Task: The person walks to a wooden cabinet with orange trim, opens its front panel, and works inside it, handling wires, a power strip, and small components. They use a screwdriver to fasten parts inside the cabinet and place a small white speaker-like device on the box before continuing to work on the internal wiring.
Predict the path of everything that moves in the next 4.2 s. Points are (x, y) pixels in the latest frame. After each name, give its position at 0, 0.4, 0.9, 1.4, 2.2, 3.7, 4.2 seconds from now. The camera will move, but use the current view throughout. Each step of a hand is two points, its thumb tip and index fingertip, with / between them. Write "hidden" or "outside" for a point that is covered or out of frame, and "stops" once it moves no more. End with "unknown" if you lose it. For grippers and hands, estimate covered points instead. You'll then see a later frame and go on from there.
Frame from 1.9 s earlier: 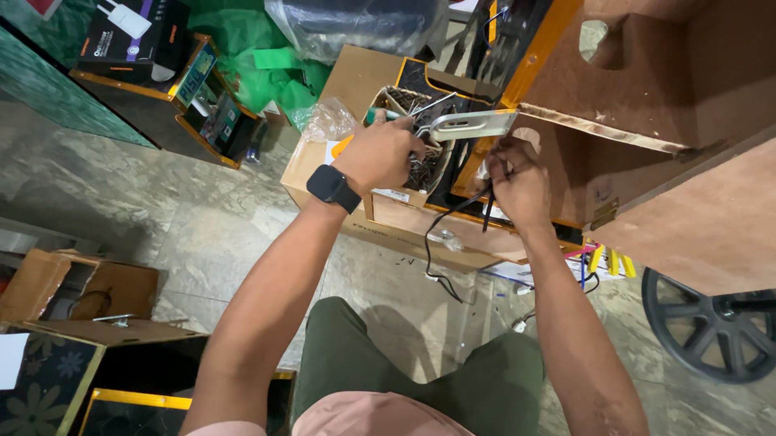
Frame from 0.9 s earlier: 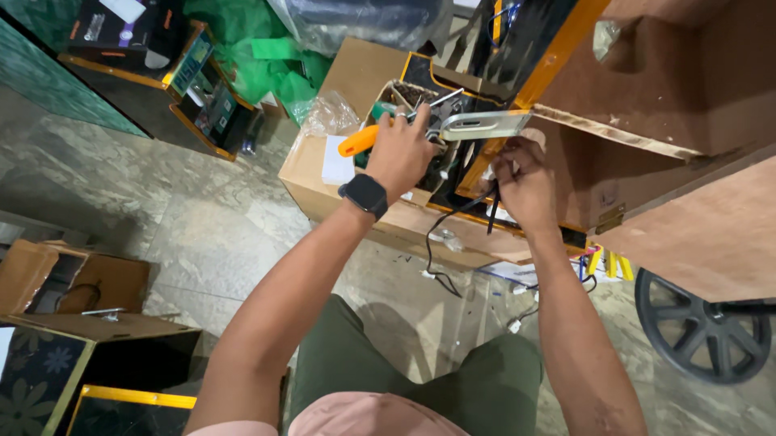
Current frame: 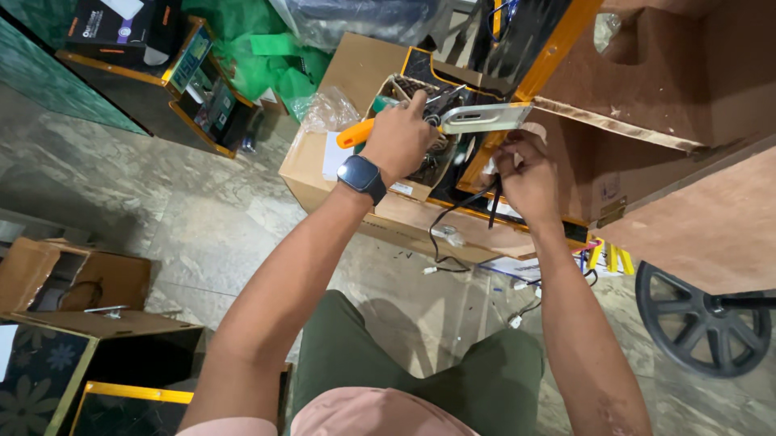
white power strip with black cord: (492, 163) (492, 165) (493, 163) (493, 167) (492, 167) (504, 148) (504, 148)
left hand: (424, 140)/(425, 142) (426, 142)/(430, 140) (422, 146)/(422, 148) (432, 133)/(428, 114) (436, 142)/(427, 143) (437, 149)/(439, 137) (453, 161)/(452, 153)
right hand: (500, 150)/(501, 147) (500, 151)/(501, 148) (499, 150)/(501, 146) (503, 152)/(503, 149) (501, 153)/(504, 150) (527, 148)/(529, 125) (472, 168)/(476, 161)

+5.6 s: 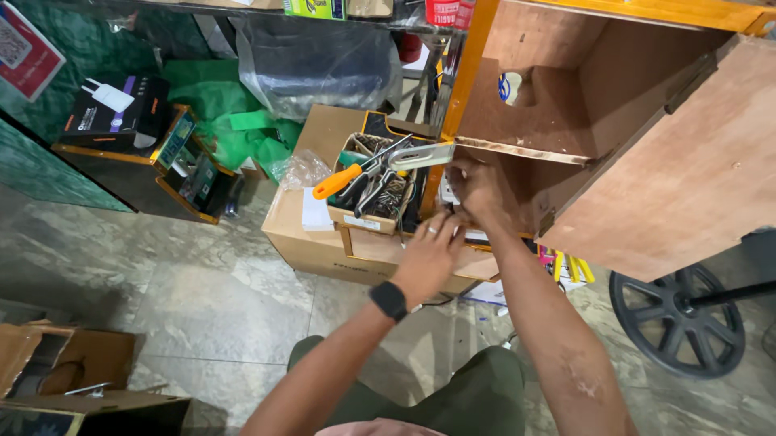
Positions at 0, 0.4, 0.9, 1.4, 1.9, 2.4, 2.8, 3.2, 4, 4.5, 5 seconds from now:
white power strip with black cord: (450, 185) (452, 184) (451, 174) (454, 172) (452, 174) (452, 172) (452, 174) (456, 172) (456, 171) (461, 175) (450, 168)
left hand: (453, 252)/(461, 225) (461, 253)/(458, 217) (453, 274)/(449, 236) (437, 261)/(428, 219) (432, 256)/(438, 221) (459, 235)/(430, 202) (454, 234)/(439, 204) (468, 243)/(448, 198) (474, 236)/(445, 201) (465, 244)/(441, 222) (471, 210)/(466, 177)
right hand: (449, 164)/(447, 158) (473, 205)/(460, 183) (456, 196)/(456, 185) (454, 195)/(460, 183) (456, 195)/(455, 185) (460, 196)/(458, 187) (458, 193)/(457, 188) (477, 196)/(473, 177) (506, 222)/(507, 209) (505, 222)/(501, 211) (498, 225)/(496, 217)

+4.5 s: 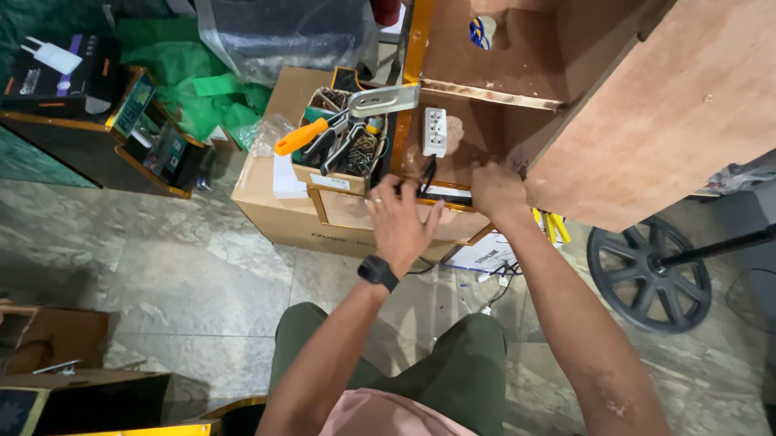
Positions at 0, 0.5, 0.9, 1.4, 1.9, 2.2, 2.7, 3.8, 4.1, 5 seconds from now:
left hand: (441, 203)/(416, 182) (447, 169)/(442, 135) (437, 169)/(442, 138) (442, 186)/(435, 168) (415, 198)/(423, 173) (416, 209)/(420, 200) (422, 194)/(428, 167) (423, 189)/(427, 166) (436, 207)/(431, 163) (443, 228)/(429, 192)
right hand: (483, 183)/(478, 173) (475, 186)/(474, 179) (477, 191)/(477, 166) (446, 156)/(435, 113) (428, 156)/(434, 123) (433, 161)/(436, 129) (435, 157)/(433, 126) (433, 161)/(432, 130) (434, 157)/(435, 132) (434, 151)/(435, 135)

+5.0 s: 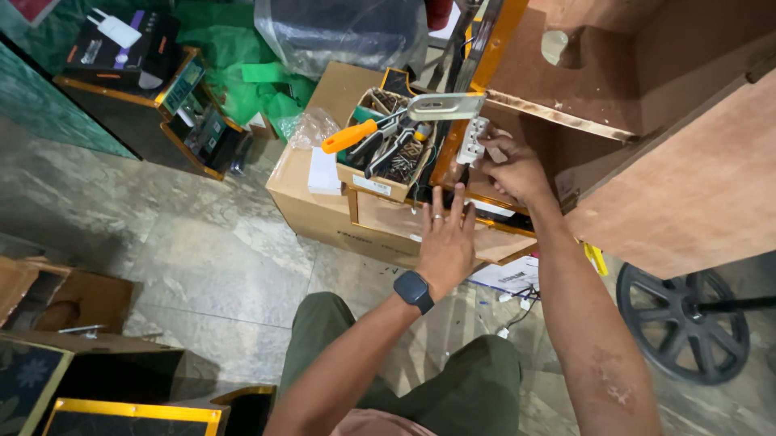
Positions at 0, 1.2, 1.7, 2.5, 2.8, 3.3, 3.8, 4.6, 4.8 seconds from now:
small red-handled screwdriver: hidden hidden hidden (509, 123) (506, 120) (501, 121) (495, 121) stops
left hand: (479, 244)/(468, 205) (487, 203)/(477, 168) (494, 216)/(482, 170) (501, 215)/(482, 176) (486, 200)/(479, 165) stops
right hand: (478, 163)/(480, 146) (484, 158)/(478, 146) (498, 150)/(490, 143) (496, 118)/(507, 105) (498, 118)/(513, 99) (493, 123)/(507, 104) (490, 124)/(499, 109) stops

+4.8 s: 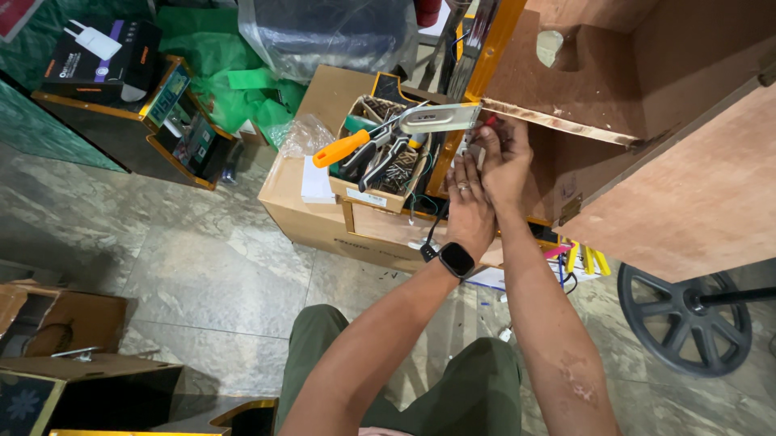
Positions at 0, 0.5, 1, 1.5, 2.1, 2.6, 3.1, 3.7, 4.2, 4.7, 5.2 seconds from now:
white power strip with black cord: (472, 144) (466, 147) (461, 150) (463, 150) (463, 151) (462, 152) (462, 153) (461, 155) (459, 154) (459, 149) (459, 148)
small red-handled screwdriver: (490, 121) (484, 122) (479, 129) (479, 127) (484, 129) (483, 132) (479, 128) stops
left hand: (490, 201)/(479, 164) (492, 206)/(478, 167) (494, 208)/(482, 168) (486, 205)/(474, 173) (492, 216)/(478, 177) (487, 208)/(474, 174) (487, 209)/(472, 174) (486, 210)/(471, 176) (489, 211)/(471, 175) (485, 206)/(469, 173) (485, 203)/(470, 171)
right hand: (485, 125)/(492, 111) (482, 128)/(488, 115) (478, 131)/(482, 117) (473, 130)/(479, 113) (473, 132)/(480, 118) (473, 132)/(480, 120) (471, 128)/(481, 118) stops

